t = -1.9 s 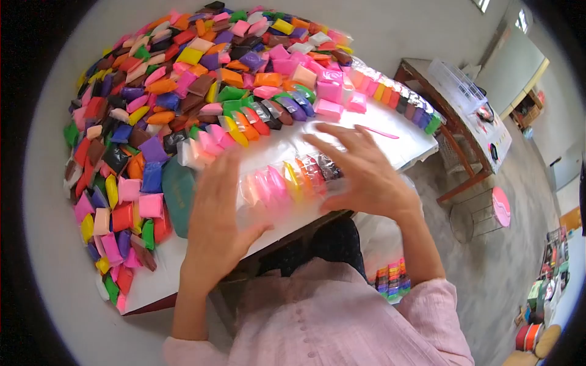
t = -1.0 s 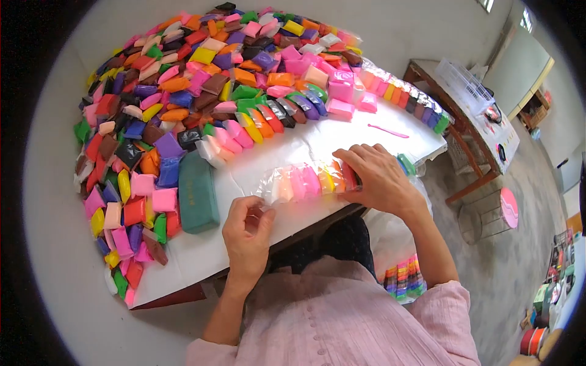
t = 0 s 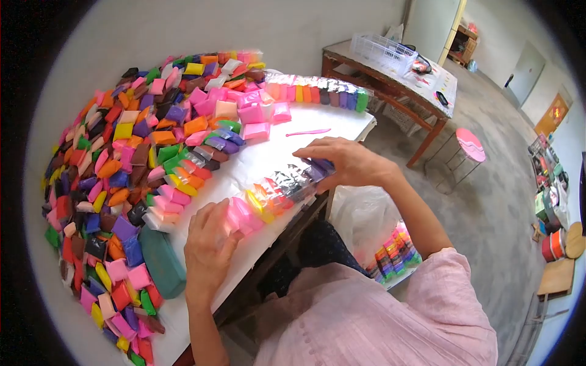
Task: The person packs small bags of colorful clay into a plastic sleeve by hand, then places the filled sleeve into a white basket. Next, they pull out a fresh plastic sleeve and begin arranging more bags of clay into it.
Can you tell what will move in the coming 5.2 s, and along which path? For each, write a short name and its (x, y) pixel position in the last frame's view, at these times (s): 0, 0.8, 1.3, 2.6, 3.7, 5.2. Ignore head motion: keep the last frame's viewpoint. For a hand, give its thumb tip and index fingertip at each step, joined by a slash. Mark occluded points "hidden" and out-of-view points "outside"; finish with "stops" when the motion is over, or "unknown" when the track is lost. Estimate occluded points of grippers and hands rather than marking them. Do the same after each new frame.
clear sleeve filled with colorful clay bags: (277, 193) (326, 228) (427, 252) (403, 246) stops
left hand: (236, 236)/(224, 204) (284, 260)/(284, 216) (288, 259)/(294, 239) (290, 284)/(292, 265) (245, 265)/(242, 244) (247, 262)/(243, 240)
right hand: (318, 191)/(297, 153) (384, 229)/(374, 197) (443, 263)/(446, 256) (390, 227)/(393, 221) (366, 234)/(367, 230) (374, 207)/(375, 203)

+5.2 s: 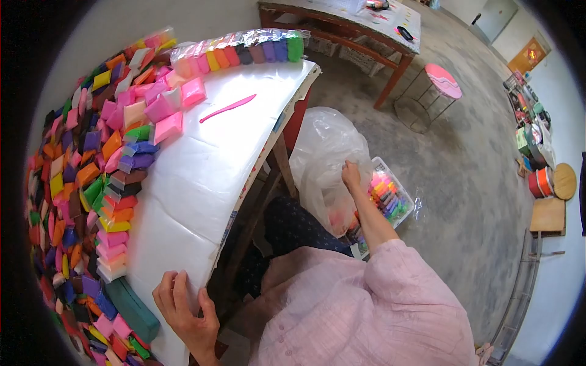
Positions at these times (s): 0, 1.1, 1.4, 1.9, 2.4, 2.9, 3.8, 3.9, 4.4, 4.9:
clear plastic sleeve: hidden (331, 192) (336, 192) (348, 205) (335, 223) (316, 224) (310, 232) (306, 237) (267, 261) (285, 275)
clear plastic sleeve: hidden hidden hidden hidden hidden hidden (334, 192) (335, 193) (334, 187) (327, 148)
left hand: (196, 295)/(181, 275) (194, 292)/(181, 274) (197, 291)/(182, 275) (197, 292)/(179, 276) (338, 245)/(315, 205) (282, 199)/(281, 196) (260, 244)/(257, 238) (259, 250)/(256, 242) (221, 284)/(221, 276) (237, 298)/(238, 289)
right hand: (343, 165)/(344, 159) (343, 194)/(340, 192) (346, 197)/(343, 195) (400, 177)/(388, 179) (386, 189)/(370, 191) (386, 219)/(401, 177) (340, 186)/(342, 182) (341, 184)/(343, 180) (360, 177)/(362, 175) (351, 158)/(355, 156)

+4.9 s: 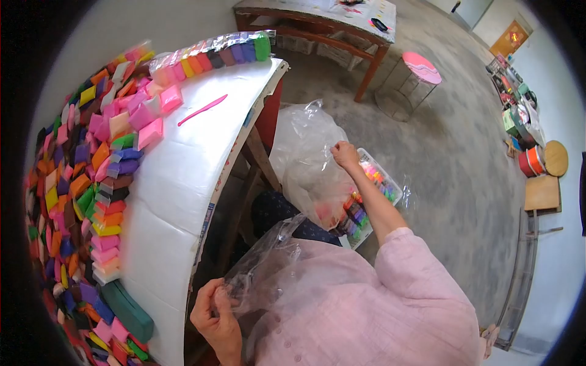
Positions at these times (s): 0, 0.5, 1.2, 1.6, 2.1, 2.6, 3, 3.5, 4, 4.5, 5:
clear plastic sleeve: (266, 264) (281, 260) (259, 250) (199, 259) (131, 263) (121, 257) (138, 251) (143, 251) (151, 246) (170, 255) (194, 256)
left hand: (220, 288)/(221, 280) (233, 273)/(233, 264) (203, 272)/(211, 253) (148, 297)/(133, 280) (117, 295)/(111, 286) (112, 302)/(104, 296) (141, 328)/(122, 345) (178, 229)/(166, 208) (198, 231)/(177, 202) (200, 230)/(175, 202) (211, 213)/(187, 180)
right hand: (331, 150)/(335, 147) (302, 143)/(307, 136) (327, 176)/(300, 152) (233, 185)/(237, 176) (150, 244)/(149, 230) (157, 196)/(161, 196) (170, 199)/(170, 187) (175, 182)/(182, 178) (180, 174)/(186, 165) (186, 172)/(190, 169) (201, 188)/(202, 183)

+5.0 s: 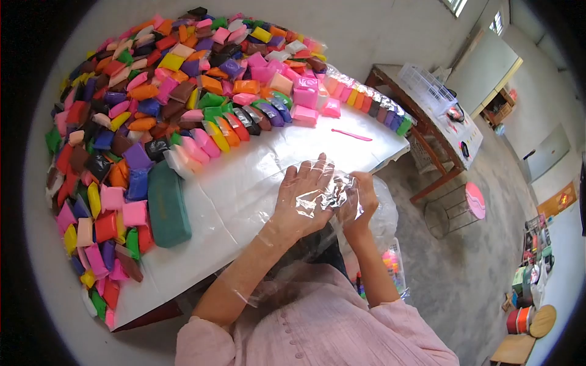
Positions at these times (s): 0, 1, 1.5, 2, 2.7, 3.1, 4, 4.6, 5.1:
clear plastic sleeve: (288, 220) (249, 192) (251, 184) (250, 180) (256, 184) (259, 181) (255, 179) (249, 182) (254, 178)
blue and green clay bags: (280, 107) (280, 107) (280, 107) (280, 107) (280, 107) (281, 104) (363, 117) (294, 153) (301, 149)
left hand: (329, 202)/(332, 169) (258, 211)/(246, 183) (243, 203)/(206, 193) (251, 207)/(234, 184) (285, 199)/(280, 170) (286, 199)/(279, 172) (290, 192)/(281, 170) (287, 199)/(283, 173) (290, 170)/(291, 158)
right hand: (341, 182)/(349, 180) (284, 185)/(285, 170) (277, 179)/(283, 154) (274, 177)/(278, 150) (347, 203)/(336, 196) (288, 123)/(262, 89) (356, 118)/(366, 108) (289, 163)/(300, 147) (295, 164)/(310, 143)

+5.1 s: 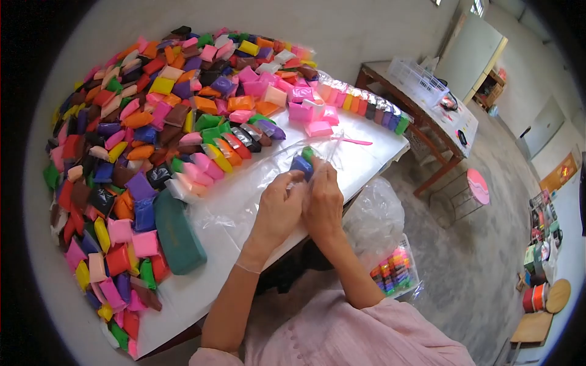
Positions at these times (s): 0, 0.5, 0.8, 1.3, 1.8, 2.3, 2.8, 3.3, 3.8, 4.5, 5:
clear plastic sleeve: (261, 197) (259, 180) (254, 181) (251, 182) (250, 185) (257, 188) (255, 182) (251, 186) (253, 186) (247, 183) (248, 183)
brown and purple clay bags: (264, 131) (264, 131) (264, 131) (264, 131) (267, 130) (274, 128) (349, 187) (283, 165) (290, 169) stops
red and black clay bags: (241, 142) (241, 142) (241, 142) (241, 142) (241, 142) (241, 142) (241, 142) (241, 142) (241, 142) (243, 144) (249, 104)
left hand: (297, 185)/(296, 173) (303, 181)/(302, 174) (304, 183)/(301, 173) (304, 183)/(301, 172) (304, 183)/(300, 172) (305, 189)/(302, 176) (299, 191)/(301, 170) (269, 187)/(269, 176) (285, 187)/(286, 169) (286, 195)/(282, 174) (285, 198)/(282, 174)
right hand: (301, 179)/(313, 156) (314, 175)/(333, 171) (360, 172)/(370, 172) (251, 123)/(266, 114) (244, 129)/(264, 125) (270, 129)/(269, 122) (351, 195)/(351, 168) (285, 175)/(291, 154) (304, 195)/(305, 168) (230, 143)/(254, 131) (246, 106)/(263, 93)

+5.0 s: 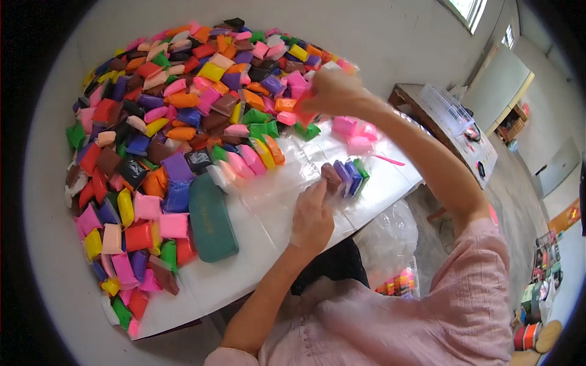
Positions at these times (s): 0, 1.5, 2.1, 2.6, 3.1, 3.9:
red and black clay bags: (305, 108) (320, 182) (316, 183) (317, 184) (316, 178) (316, 178)
yellow and orange clay bags: (267, 152) (267, 152) (270, 155) (287, 104) (301, 189) (289, 180)
left hand: (324, 203)/(325, 180) (316, 199)/(314, 189) (314, 207)/(306, 184) (309, 210)/(305, 182) (317, 205)/(318, 188) (281, 200)/(282, 189)
right hand: (304, 109)/(319, 101) (370, 194)/(374, 170) (248, 149)/(276, 141) (287, 104)/(308, 93) (304, 191)/(317, 177) (295, 194)/(302, 180)

